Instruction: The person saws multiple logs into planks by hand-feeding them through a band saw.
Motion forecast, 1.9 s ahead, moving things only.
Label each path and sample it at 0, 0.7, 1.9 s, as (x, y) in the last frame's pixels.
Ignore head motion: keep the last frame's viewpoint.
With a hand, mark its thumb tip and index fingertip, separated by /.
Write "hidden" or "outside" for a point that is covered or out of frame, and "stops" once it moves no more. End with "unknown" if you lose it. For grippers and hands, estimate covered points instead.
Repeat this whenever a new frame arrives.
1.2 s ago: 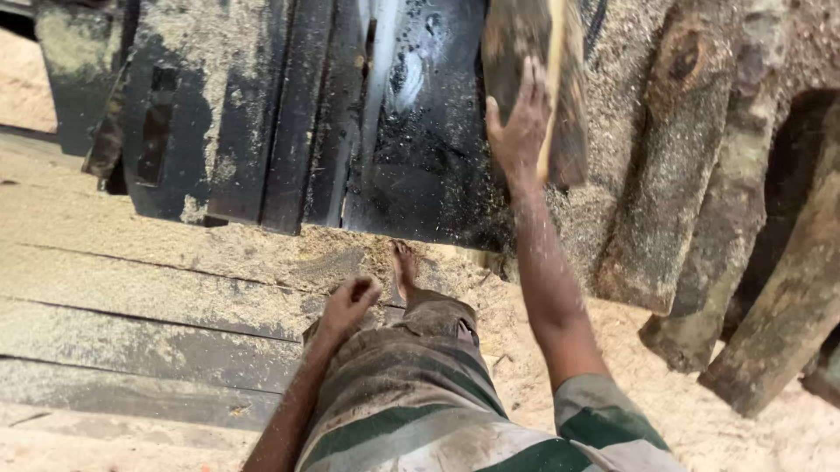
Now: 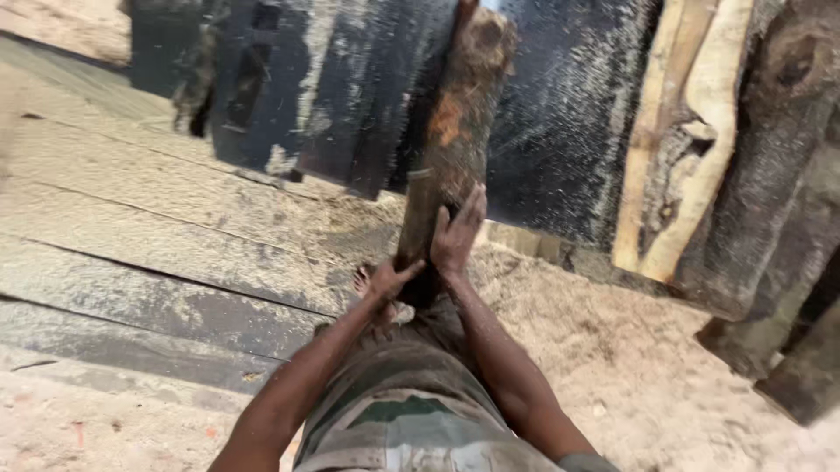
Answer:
dark bark-covered log with orange patch: (455, 144) (461, 123) outside
left hand: (421, 262)/(407, 251) (412, 220)/(407, 191) (349, 296)/(342, 292)
right hand: (440, 201)/(474, 179) (456, 147)/(490, 126) (566, 7)/outside

